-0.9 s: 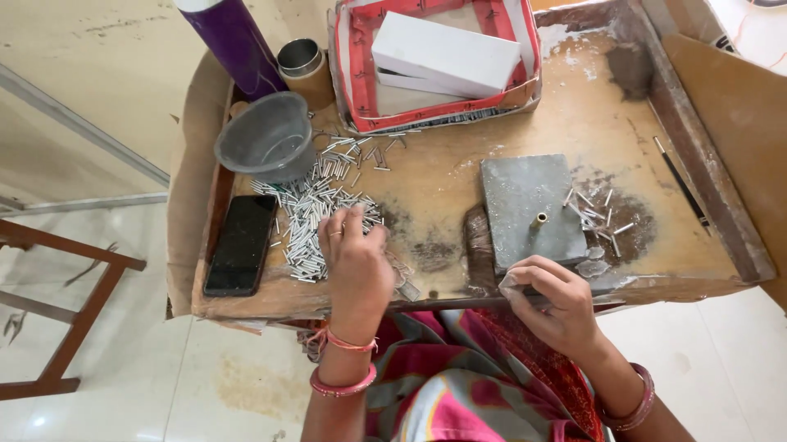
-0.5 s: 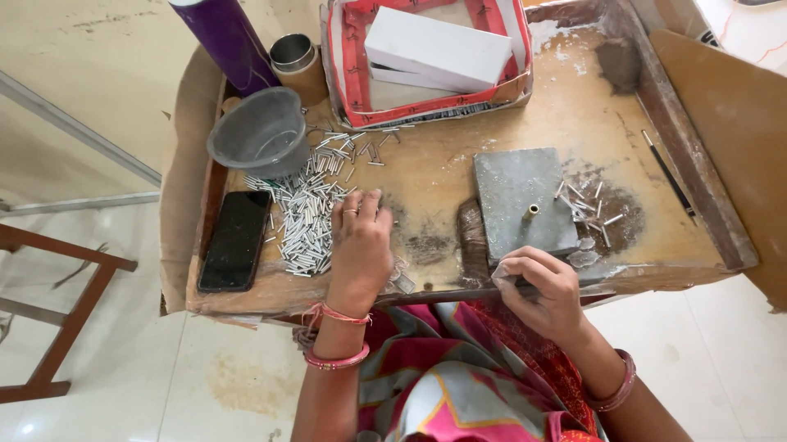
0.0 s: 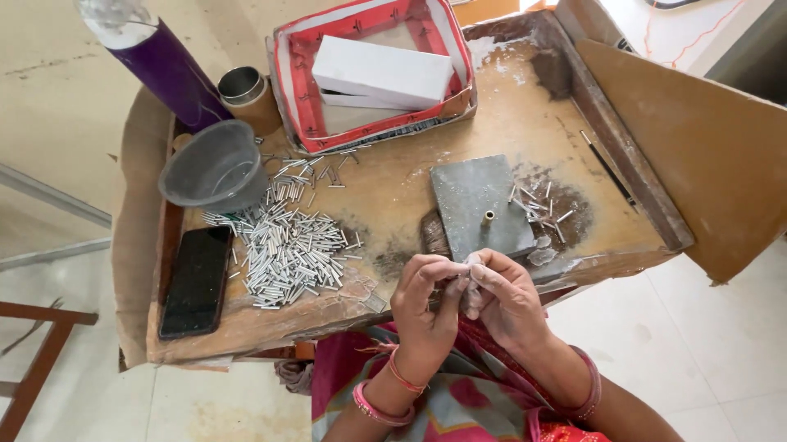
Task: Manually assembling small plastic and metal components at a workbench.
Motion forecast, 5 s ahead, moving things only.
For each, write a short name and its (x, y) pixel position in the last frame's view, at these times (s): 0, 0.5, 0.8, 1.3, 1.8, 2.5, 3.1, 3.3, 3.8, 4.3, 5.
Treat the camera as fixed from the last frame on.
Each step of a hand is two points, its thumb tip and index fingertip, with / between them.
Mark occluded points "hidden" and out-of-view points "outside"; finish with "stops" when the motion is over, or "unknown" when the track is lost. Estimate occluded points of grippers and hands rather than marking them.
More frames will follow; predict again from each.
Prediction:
small silver metal tube: hidden hidden (474, 286) (480, 291) (478, 289) (487, 298) (485, 295) (493, 274) (512, 225) stops
left hand: (458, 277)/(458, 268) (462, 298)/(466, 287) (468, 293)/(462, 287) (476, 297)/(465, 291) (474, 293)/(465, 289) (481, 300)/(470, 295) (483, 297)/(471, 296) (477, 281)/(467, 288) (479, 274)/(431, 213) (394, 217)/(421, 202) (430, 249)/(429, 240)
right hand: (482, 266)/(472, 267) (484, 299)/(473, 287) (498, 292)/(495, 287) (499, 297)/(496, 283) (496, 293)/(494, 279) (496, 297)/(503, 286) (494, 292)/(497, 286) (483, 282)/(487, 275) (516, 230)/(525, 221) (440, 251)/(436, 238) (447, 246)/(449, 231)

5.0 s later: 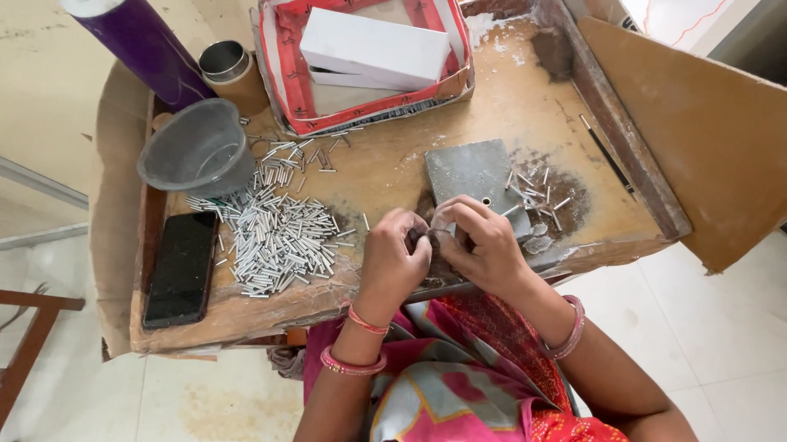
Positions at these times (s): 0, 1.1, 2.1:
small translucent plastic film piece: (434, 228) (460, 263) (485, 258)
left hand: (425, 240)/(423, 230) (379, 246)/(392, 228) (469, 275)/(475, 268)
right hand: (443, 236)/(444, 220) (464, 272)/(466, 262) (495, 265)/(487, 263)

